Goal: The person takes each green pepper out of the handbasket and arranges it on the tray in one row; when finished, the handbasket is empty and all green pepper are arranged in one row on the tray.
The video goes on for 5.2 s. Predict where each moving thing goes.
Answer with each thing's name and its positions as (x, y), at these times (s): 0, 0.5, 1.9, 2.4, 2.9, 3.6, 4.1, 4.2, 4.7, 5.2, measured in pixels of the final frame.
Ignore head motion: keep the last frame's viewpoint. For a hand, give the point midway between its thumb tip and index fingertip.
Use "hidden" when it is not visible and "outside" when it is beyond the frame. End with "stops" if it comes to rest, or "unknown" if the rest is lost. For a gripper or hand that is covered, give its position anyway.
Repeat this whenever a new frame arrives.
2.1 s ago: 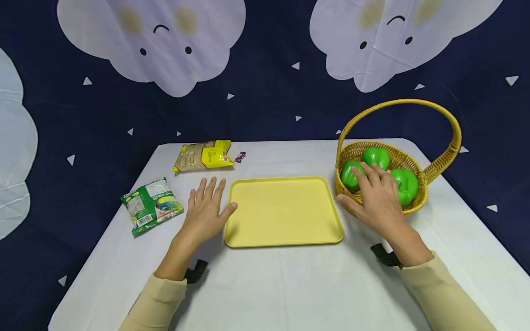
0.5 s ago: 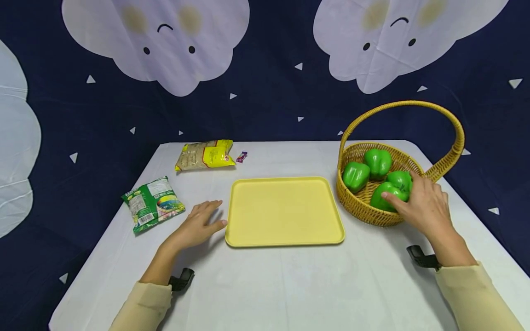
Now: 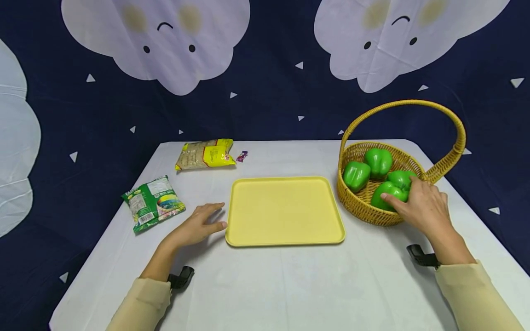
green bell pepper: (388, 196) (388, 196) (382, 193) (382, 193) (384, 183) (342, 188) (308, 199) (304, 201) (280, 211) (267, 212)
left hand: (225, 215) (230, 222) stops
right hand: (397, 186) (396, 189) (383, 187) (383, 186) (387, 176) (345, 185) (311, 197) (305, 199) (279, 209) (266, 210)

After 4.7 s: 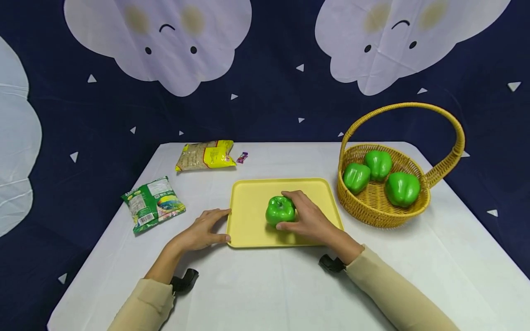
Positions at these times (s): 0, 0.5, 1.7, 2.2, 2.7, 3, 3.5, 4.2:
green bell pepper: (281, 211) (267, 213) (243, 215) (238, 217) stops
right hand: (280, 210) (267, 211) (242, 212) (237, 215) (235, 216) (239, 214) (271, 207) (334, 170)

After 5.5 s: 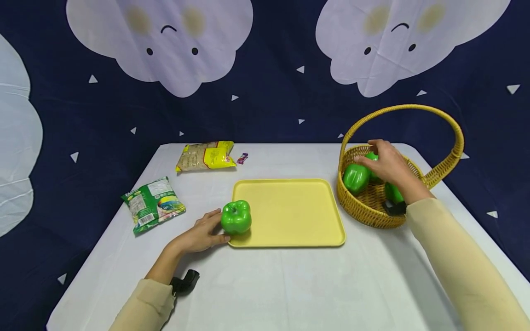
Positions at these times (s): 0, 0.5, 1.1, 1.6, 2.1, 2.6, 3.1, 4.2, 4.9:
right hand: (362, 149) (360, 154) (359, 160) (358, 167) (355, 166) (352, 168) (354, 169) stops

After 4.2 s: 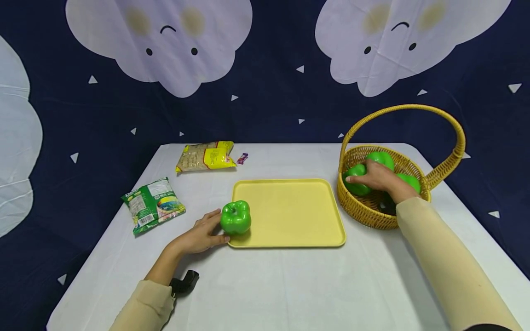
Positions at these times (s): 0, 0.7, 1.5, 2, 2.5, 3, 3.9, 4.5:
green bell pepper: (359, 179) (359, 178) (366, 160) (367, 157) (356, 163) (332, 183) (300, 210) (286, 217)
right hand: (357, 171) (357, 170) (369, 152) (373, 149) (362, 159) (337, 178) (303, 209) (291, 215)

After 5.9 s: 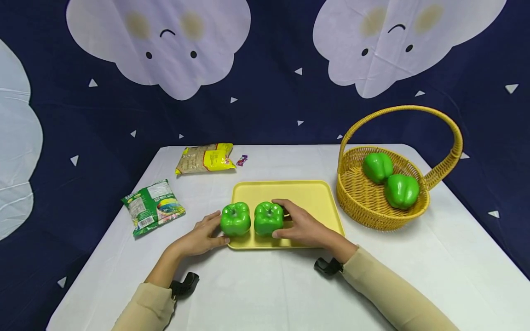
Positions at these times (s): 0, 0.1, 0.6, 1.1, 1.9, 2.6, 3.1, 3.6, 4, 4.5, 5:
right hand: (273, 218) (272, 218) (270, 218) (278, 210) (325, 171) (356, 152) (363, 142) (370, 141) (374, 147) (376, 153) (378, 159)

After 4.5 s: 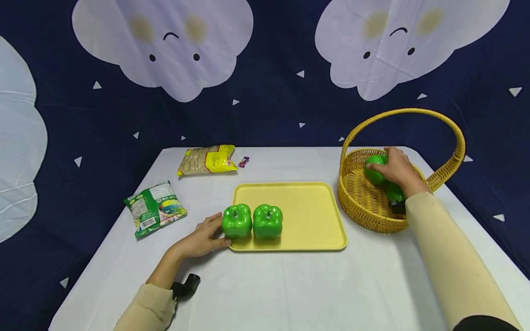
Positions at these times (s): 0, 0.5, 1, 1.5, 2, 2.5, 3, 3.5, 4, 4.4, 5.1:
green bell pepper: (378, 169) (378, 169) (374, 171) (367, 175) (363, 178) (362, 179) (364, 176) (364, 167) (367, 160) (367, 160) (351, 174)
right hand: (378, 155) (380, 161) (375, 165) (365, 163) (356, 168) (355, 172) (357, 167) (362, 159) (369, 151) (371, 154) (356, 172)

